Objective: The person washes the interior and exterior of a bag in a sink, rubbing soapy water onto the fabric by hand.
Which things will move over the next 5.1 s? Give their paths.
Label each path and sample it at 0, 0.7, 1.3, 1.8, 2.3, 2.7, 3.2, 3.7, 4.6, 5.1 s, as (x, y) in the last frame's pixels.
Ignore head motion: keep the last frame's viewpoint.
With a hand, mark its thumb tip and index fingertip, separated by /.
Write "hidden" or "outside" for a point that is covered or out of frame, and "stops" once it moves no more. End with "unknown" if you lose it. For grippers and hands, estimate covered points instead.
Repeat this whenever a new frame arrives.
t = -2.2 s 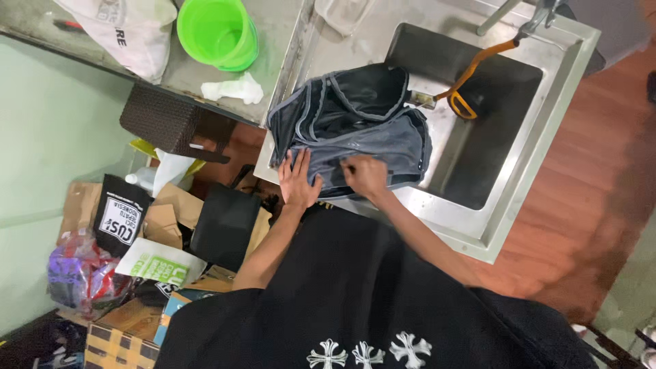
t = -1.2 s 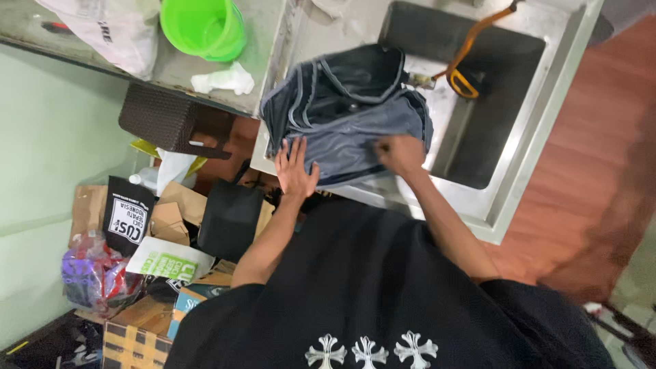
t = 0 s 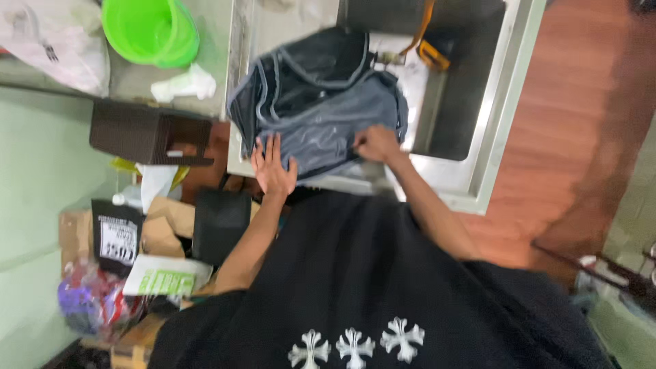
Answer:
small thin black brush: (360, 144) (385, 136) (389, 139) (389, 133) (410, 108) (398, 76) (434, 74) outside (332, 154) (326, 149)
right hand: (359, 146)/(355, 145) (369, 137)/(370, 141) (369, 142)/(371, 140) (373, 133)/(370, 137) (409, 110)/(403, 103) (396, 80)/(396, 75) (434, 86)/(438, 68) outside (327, 152)/(327, 155) (322, 147)/(321, 147)

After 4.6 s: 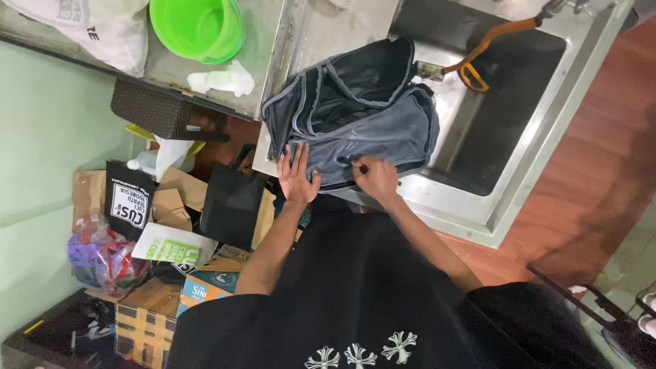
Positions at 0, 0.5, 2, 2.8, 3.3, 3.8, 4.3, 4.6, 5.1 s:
black and gray bag: (352, 115) (349, 115) (344, 118) (343, 120) (344, 118) (351, 118) (360, 111) (359, 115) (374, 99)
small thin black brush: (362, 168) (356, 161) (333, 162) (352, 181) (370, 184) hidden hidden hidden (451, 153)
orange faucet hose: (486, 40) (486, 40) (486, 40) (486, 40) (486, 40) (486, 40) (485, 35) (521, 80) (514, 129)
left hand: (316, 171)/(308, 143) (319, 172)/(308, 147) (320, 187)/(284, 148) (319, 191)/(294, 152) (317, 189)/(308, 160) (306, 171)/(301, 163) (328, 166)/(289, 150) (323, 164)/(299, 152) (381, 112)/(358, 105)
right hand: (358, 165)/(357, 168) (352, 160)/(351, 158) (329, 159)/(329, 163) (343, 182)/(343, 179) (362, 184)/(361, 179) (425, 134)/(431, 107) (451, 61)/(460, 58) (482, 128)/(488, 133) (430, 152)/(445, 154)

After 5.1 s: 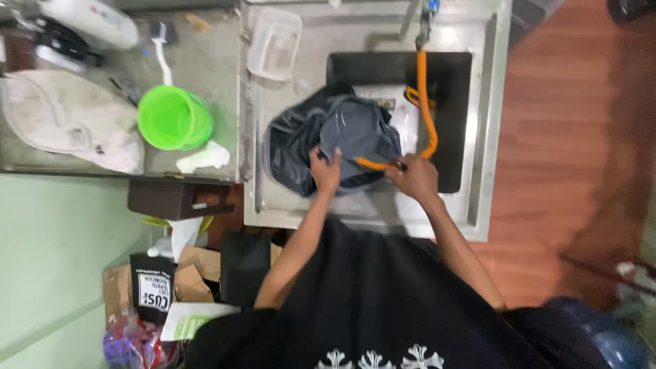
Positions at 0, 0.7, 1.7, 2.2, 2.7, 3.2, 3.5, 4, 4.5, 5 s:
black and gray bag: (330, 139) (323, 140) (306, 145) (315, 139) (321, 140) stops
small thin black brush: (401, 166) (391, 172) (378, 163) (395, 146) (409, 132) (397, 104) hidden hidden hidden hidden
orange faucet hose: (432, 133) (418, 145) (402, 141) (416, 129) (424, 92) (411, 72) (404, 68) stops
left hand: (338, 149)/(319, 147) (291, 142)/(291, 143) (235, 160)/(234, 160) (317, 158)/(307, 141) (310, 134)/(295, 127) (312, 184)/(295, 168) stops
right hand: (382, 170)/(397, 168) (380, 174)/(389, 177) (366, 171)/(376, 168) (387, 171)/(394, 167) (417, 138)/(417, 135) (398, 116)/(392, 102) (395, 138)/(399, 138) (383, 113)/(392, 102) (383, 124)/(388, 111) (394, 93)/(382, 95)

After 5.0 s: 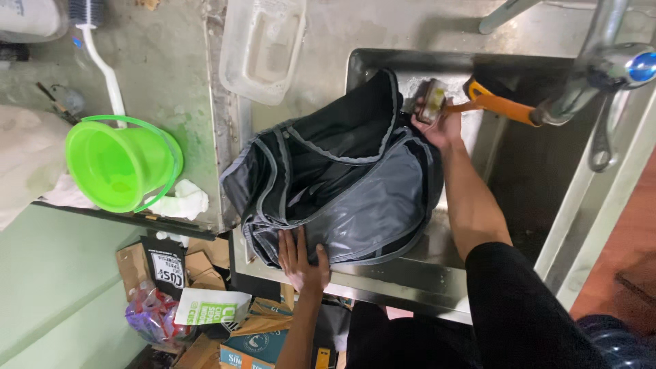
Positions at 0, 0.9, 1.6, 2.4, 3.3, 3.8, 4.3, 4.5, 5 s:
black and gray bag: (333, 174) (326, 185) (299, 200) (315, 242) (331, 231) (329, 234) (330, 233) (327, 234) (315, 243)
wooden scrub brush: (432, 100) (456, 212) (267, 46) (373, 215) (335, 275) (359, 237) (316, 269) (343, 233) (300, 296)
left hand: (319, 245)/(302, 228) (316, 248)/(301, 229) (317, 210)/(310, 168) (277, 237)/(263, 215) (337, 289)/(298, 238) (336, 303)/(298, 241) (332, 296)/(296, 239) (334, 297)/(294, 237) (315, 296)/(280, 259)
right hand: (447, 93)/(429, 95) (454, 193)/(466, 186) (272, 32)/(283, 27) (384, 191)/(394, 171) (329, 280)/(332, 271) (360, 238)/(346, 220) (317, 273)/(304, 263) (344, 237)/(337, 227) (297, 314)/(296, 269)

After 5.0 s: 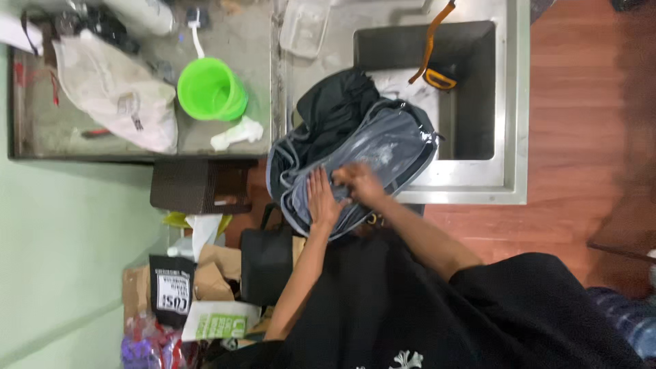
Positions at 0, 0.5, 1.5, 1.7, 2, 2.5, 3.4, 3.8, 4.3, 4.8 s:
wooden scrub brush: (343, 176) (357, 163) (366, 174) (392, 156) (390, 156) (359, 160) (342, 163) (356, 162) (344, 186) (395, 165)
left hand: (350, 201)/(322, 167) (355, 207)/(322, 169) (354, 213)/(325, 170) (353, 214)/(325, 170) (355, 212)/(326, 169) (354, 213)/(326, 170) (352, 213)/(321, 170) (338, 202)/(320, 173) (353, 216)/(326, 173) (354, 221)/(329, 174)
right hand: (341, 198)/(333, 179) (352, 155)/(345, 165) (366, 180)/(353, 172) (381, 164)/(380, 154) (380, 165)/(379, 159) (354, 166)/(346, 164) (336, 172)/(331, 164) (351, 171)/(346, 163) (343, 196)/(332, 184) (402, 160)/(401, 163)

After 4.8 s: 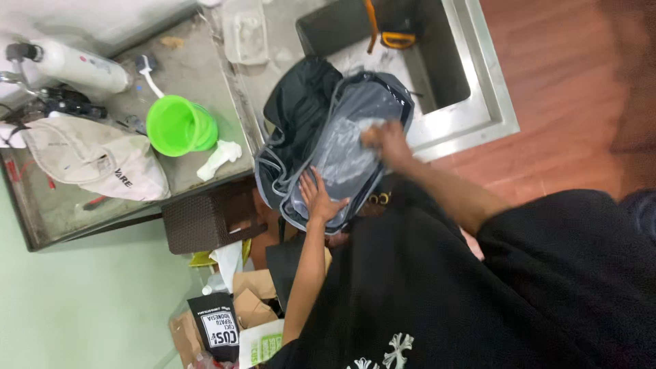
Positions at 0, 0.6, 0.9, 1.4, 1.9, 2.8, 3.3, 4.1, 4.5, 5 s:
wooden scrub brush: (371, 136) (367, 134) (360, 144) (332, 149) (348, 108) (338, 128) (317, 159) (343, 154) (366, 132) (342, 166)
left hand: (352, 204)/(314, 168) (350, 200)/(312, 167) (351, 203)/(314, 167) (352, 202)/(316, 166) (354, 198)/(316, 166) (351, 198)/(316, 169) (319, 185)/(303, 172) (346, 195)/(311, 172) stops
right hand: (375, 128)/(377, 132) (368, 144)/(359, 137) (366, 156)/(356, 145) (330, 155)/(325, 159) (349, 117)/(341, 109) (332, 143)/(331, 141) (320, 177)/(306, 168) (351, 172)/(337, 164) (367, 141)/(358, 133) (348, 179)/(340, 172)

